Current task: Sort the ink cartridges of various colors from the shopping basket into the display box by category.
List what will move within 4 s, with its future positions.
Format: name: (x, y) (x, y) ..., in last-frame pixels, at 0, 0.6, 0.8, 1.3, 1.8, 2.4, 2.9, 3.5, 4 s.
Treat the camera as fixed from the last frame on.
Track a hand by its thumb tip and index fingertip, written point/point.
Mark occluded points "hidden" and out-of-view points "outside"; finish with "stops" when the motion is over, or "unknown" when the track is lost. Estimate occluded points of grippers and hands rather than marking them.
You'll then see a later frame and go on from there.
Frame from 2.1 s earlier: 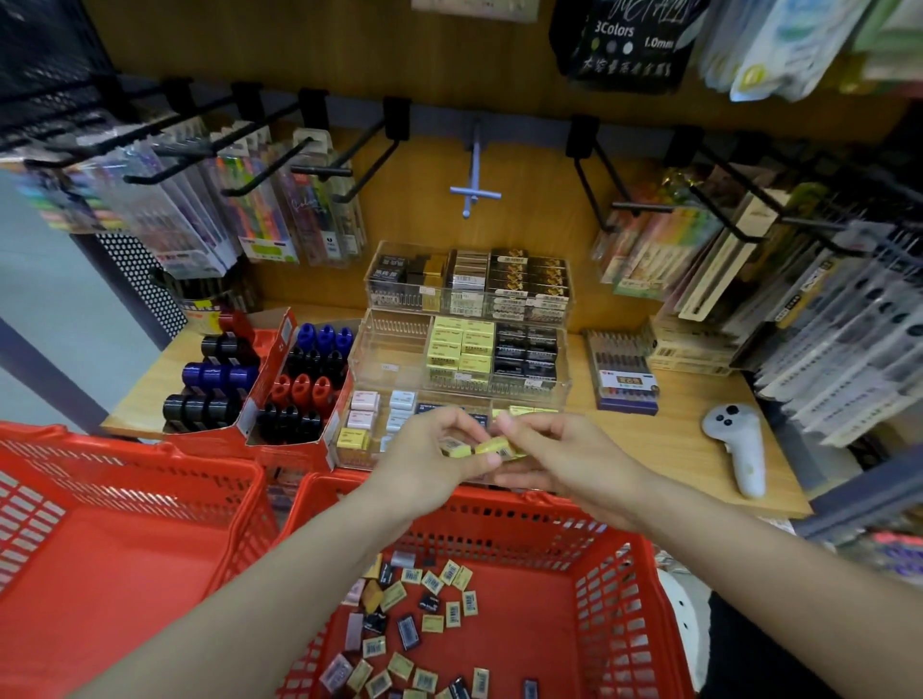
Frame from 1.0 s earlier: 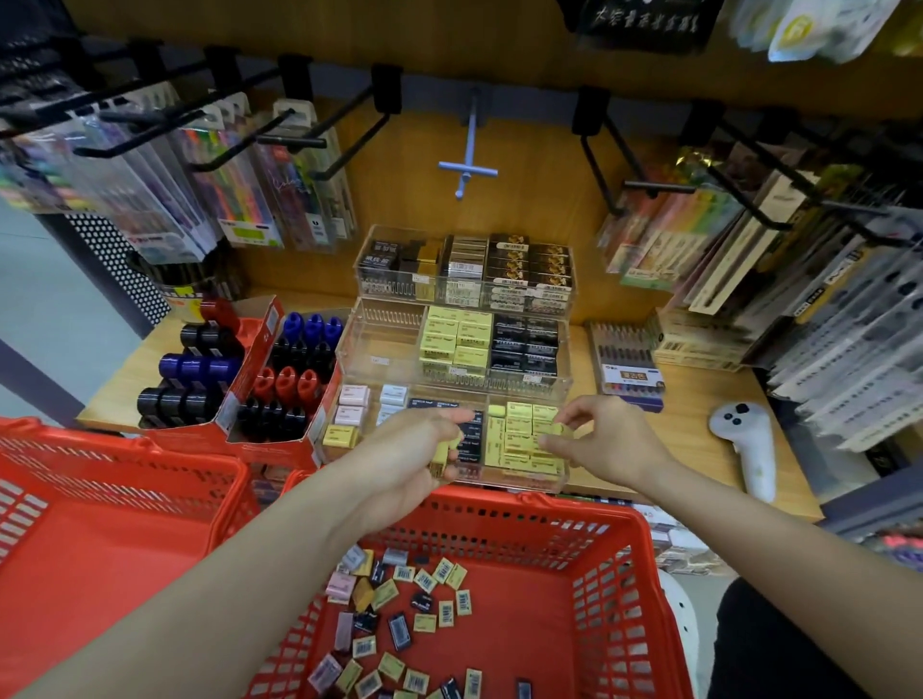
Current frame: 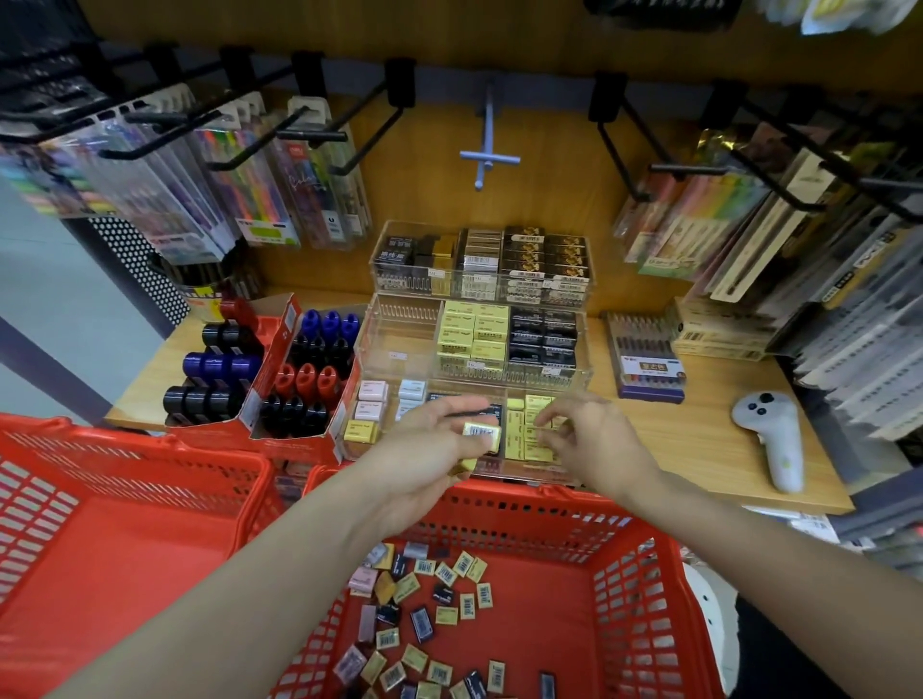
small yellow cartridge box: (482, 435) (504, 447) (544, 422) (607, 426) (530, 401) (568, 443) (568, 451) (565, 454) hidden
small yellow cartridge box: (467, 463) (477, 453) (466, 450) (480, 419) (482, 424) (469, 425) (470, 428) (493, 434) (521, 409)
left hand: (490, 445)/(495, 404) (523, 471)/(535, 430) (482, 421)/(491, 421) (486, 428)/(496, 401) (498, 435)/(494, 410) (474, 438)/(481, 407) (472, 439)/(481, 408) (496, 439)/(498, 410) (523, 417)/(509, 406)
right hand: (536, 436)/(536, 429) (509, 464)/(509, 430) (536, 444)/(539, 401) (595, 437)/(597, 406) (527, 386)/(524, 375) (576, 449)/(547, 425) (570, 450)/(543, 425) (578, 443)/(555, 432) (526, 429)/(526, 401)

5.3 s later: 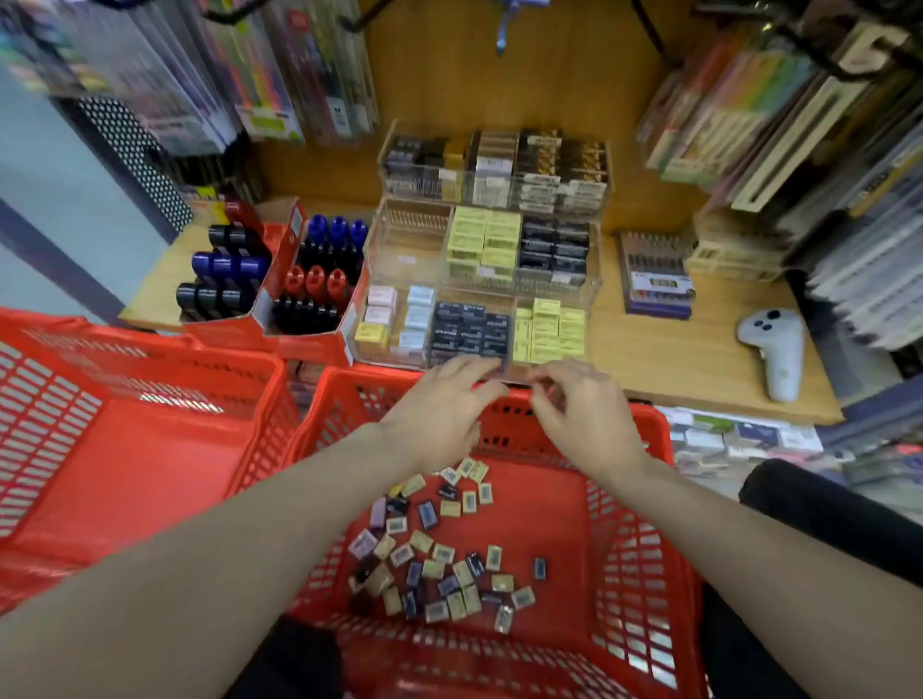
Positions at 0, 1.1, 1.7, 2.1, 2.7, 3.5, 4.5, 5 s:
small shiny gold cartridge box: hidden (421, 562) (416, 536) (412, 519) (393, 520) (435, 346) (455, 155) (459, 148)
small black cartridge box: hidden (454, 527) (446, 531) (423, 509) (426, 515) (477, 356) hidden hidden
small black cartridge box: hidden (407, 552) (383, 552) (393, 504) (383, 500) (401, 318) (435, 154) (434, 164)
left hand: (479, 417)/(508, 380) (399, 560)/(402, 560) (385, 572)/(397, 551) (406, 502)/(410, 499) (386, 504)/(388, 495) (416, 332)/(410, 306) (444, 158)/(433, 129) (453, 164)/(442, 145)
right hand: (537, 388)/(528, 379) (437, 602)/(459, 508) (462, 550)/(439, 509) (406, 529)/(417, 489) (415, 524)/(427, 510) (414, 388)/(429, 318) (468, 125)/(471, 128) (482, 150)/(473, 144)

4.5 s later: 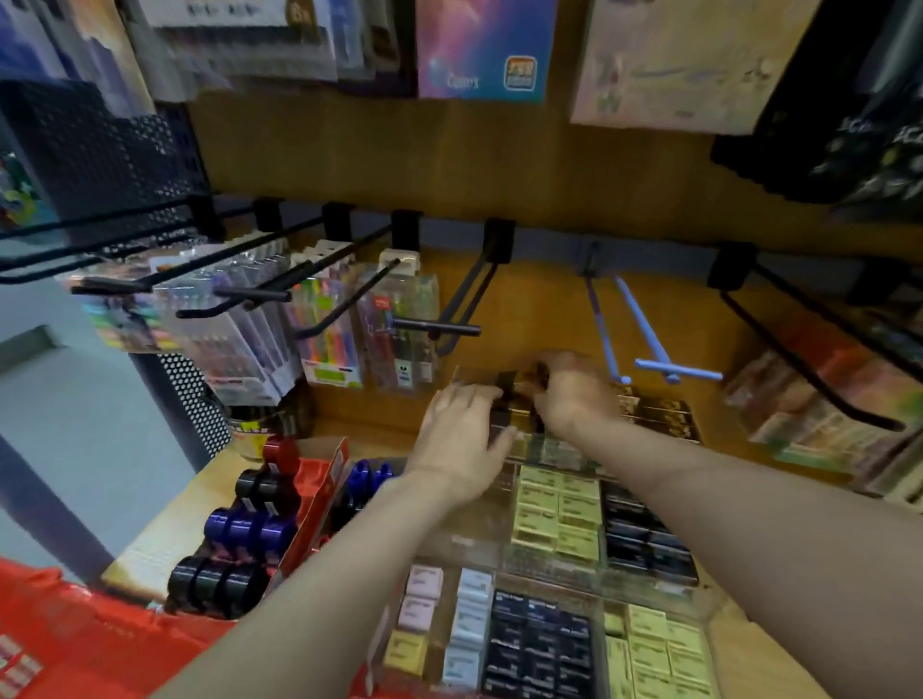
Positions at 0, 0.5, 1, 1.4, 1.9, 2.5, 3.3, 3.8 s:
small black cartridge box: hidden hidden (676, 511) (742, 658) (708, 572) (678, 562) hidden hidden
left hand: (513, 420)/(499, 385) (520, 423)/(506, 396) (558, 439)/(558, 406) (698, 641)/(678, 623) (601, 644)/(589, 533) (569, 653)/(582, 546) outside outside
right hand: (535, 379)/(536, 378) (552, 407)/(539, 396) (647, 542)/(654, 491) (682, 672)/(693, 613) (683, 578)/(687, 534) (650, 548)/(655, 538) outside outside

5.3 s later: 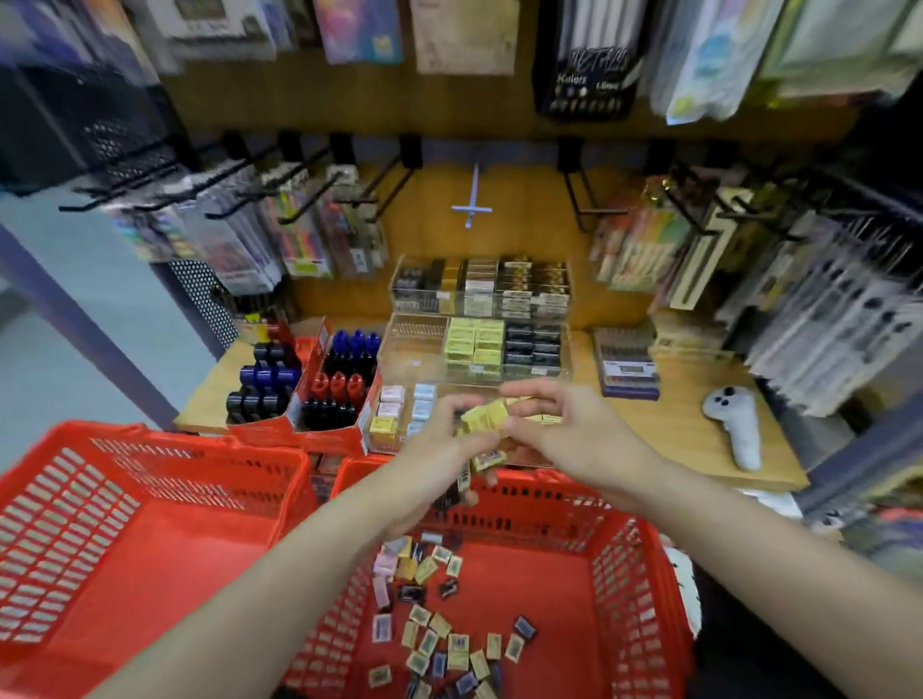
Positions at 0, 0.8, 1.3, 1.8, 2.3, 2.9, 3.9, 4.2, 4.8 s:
small yellow cartridge box: (492, 415) (567, 402) (560, 406) (554, 397) hidden hidden hidden hidden hidden
small yellow cartridge box: (475, 421) (476, 394) (442, 400) (454, 403) (478, 399) (529, 397) hidden hidden hidden
small yellow cartridge box: (487, 458) (489, 422) (455, 431) (466, 434) (480, 433) (473, 439) (483, 398) (490, 380) (492, 416)
small yellow cartridge box: hidden hidden hidden hidden hidden (454, 418) (450, 406) (445, 396) (447, 410)
small black cartridge box: (448, 497) (461, 453) (424, 461) (434, 463) (439, 464) (431, 470) (437, 457) (438, 453) (427, 449)
left hand: (503, 430)/(499, 405) (493, 386)/(491, 396) (460, 393)/(460, 400) (473, 394)/(475, 407) (500, 396)/(498, 383) (486, 414)/(491, 420) (497, 406)/(500, 368) (486, 380)/(493, 390) (482, 403)/(486, 411)
right hand: (502, 419)/(494, 394) (558, 403)/(570, 397) (558, 409)/(569, 398) (550, 399)/(558, 384) (490, 421)/(463, 383) (529, 407)/(530, 381) (488, 398)/(485, 391) (494, 400)/(497, 379) (495, 431)/(479, 397)

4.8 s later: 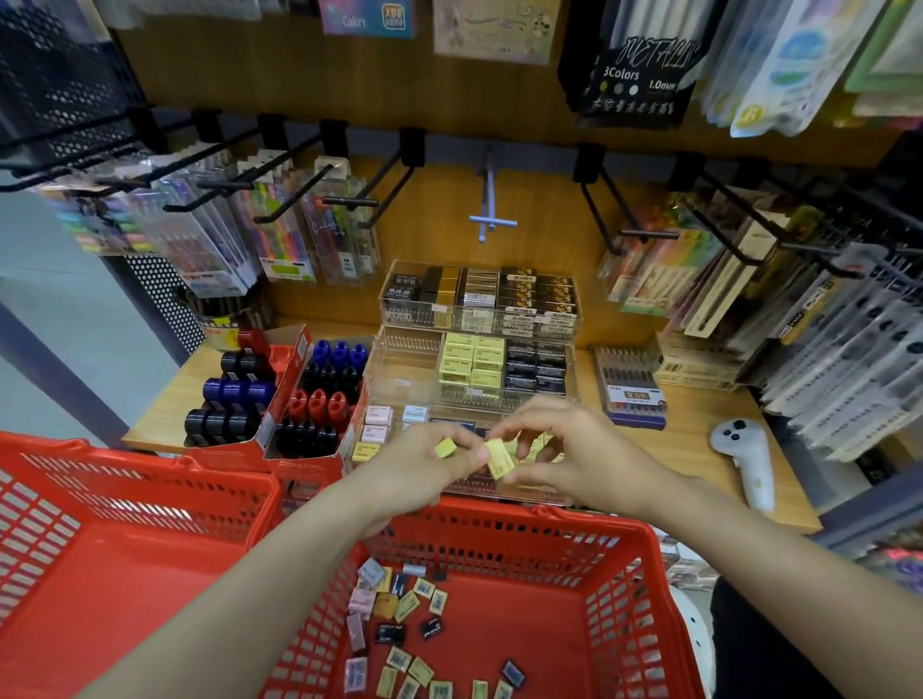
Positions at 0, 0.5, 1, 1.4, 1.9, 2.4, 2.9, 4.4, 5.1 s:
small yellow cartridge box: (499, 458) (520, 458) (527, 455) hidden hidden hidden hidden hidden hidden
small yellow cartridge box: (446, 448) (441, 445) (443, 448) (479, 451) (542, 435) (566, 427) (595, 429) (579, 439) (557, 440)
small yellow cartridge box: hidden hidden hidden (453, 457) (462, 457) (497, 434) (495, 423) hidden hidden
small black cartridge box: (421, 493) (410, 488) (414, 490) (443, 494) (454, 495) (452, 493) (444, 491) hidden hidden
left hand: (487, 442)/(491, 450) (456, 415)/(462, 432) (458, 429)/(468, 436) (477, 431)/(496, 430) (499, 430)/(511, 439) (501, 435)/(503, 428) (493, 409)/(487, 410) (511, 447)/(497, 432) (536, 441)/(514, 431)
right hand: (502, 476)/(485, 435) (510, 476)/(521, 444) (510, 461)/(522, 432) (497, 442)/(491, 412) (526, 441)/(525, 431) (557, 449)/(559, 392) (586, 436)/(591, 418) (567, 455)/(571, 431) (555, 450)/(560, 439)

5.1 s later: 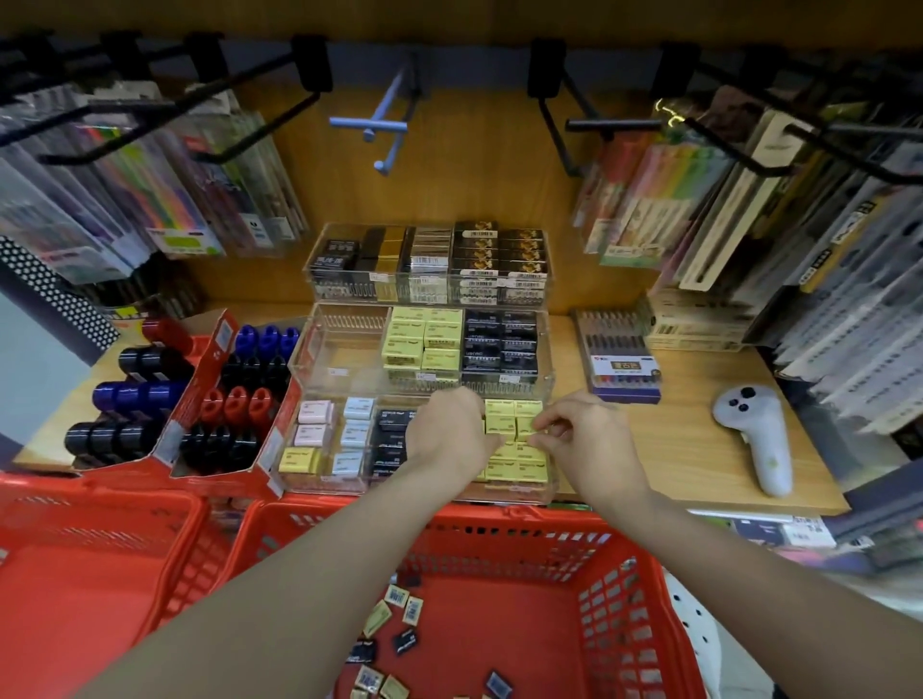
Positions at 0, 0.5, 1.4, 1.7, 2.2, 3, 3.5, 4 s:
small yellow cartridge box: hidden (424, 430) (467, 426) (515, 421) (513, 444) hidden hidden hidden
small black cartridge box: hidden (436, 459) (570, 443) (560, 433) (542, 449) (452, 432) (436, 425) (467, 419)
left hand: (506, 430)/(479, 419) (427, 447)/(464, 405) (449, 465)/(463, 425) (483, 447)/(487, 415) (466, 477)/(476, 441) (397, 454)/(406, 451) (382, 448)/(382, 420) (408, 489)/(396, 422)
right hand: (528, 439)/(533, 426) (497, 500)/(497, 477) (472, 489)/(502, 462) (489, 469)/(499, 428) (507, 454)/(506, 430) (412, 477)/(429, 431) (372, 476)/(385, 442) (437, 429)/(433, 406)

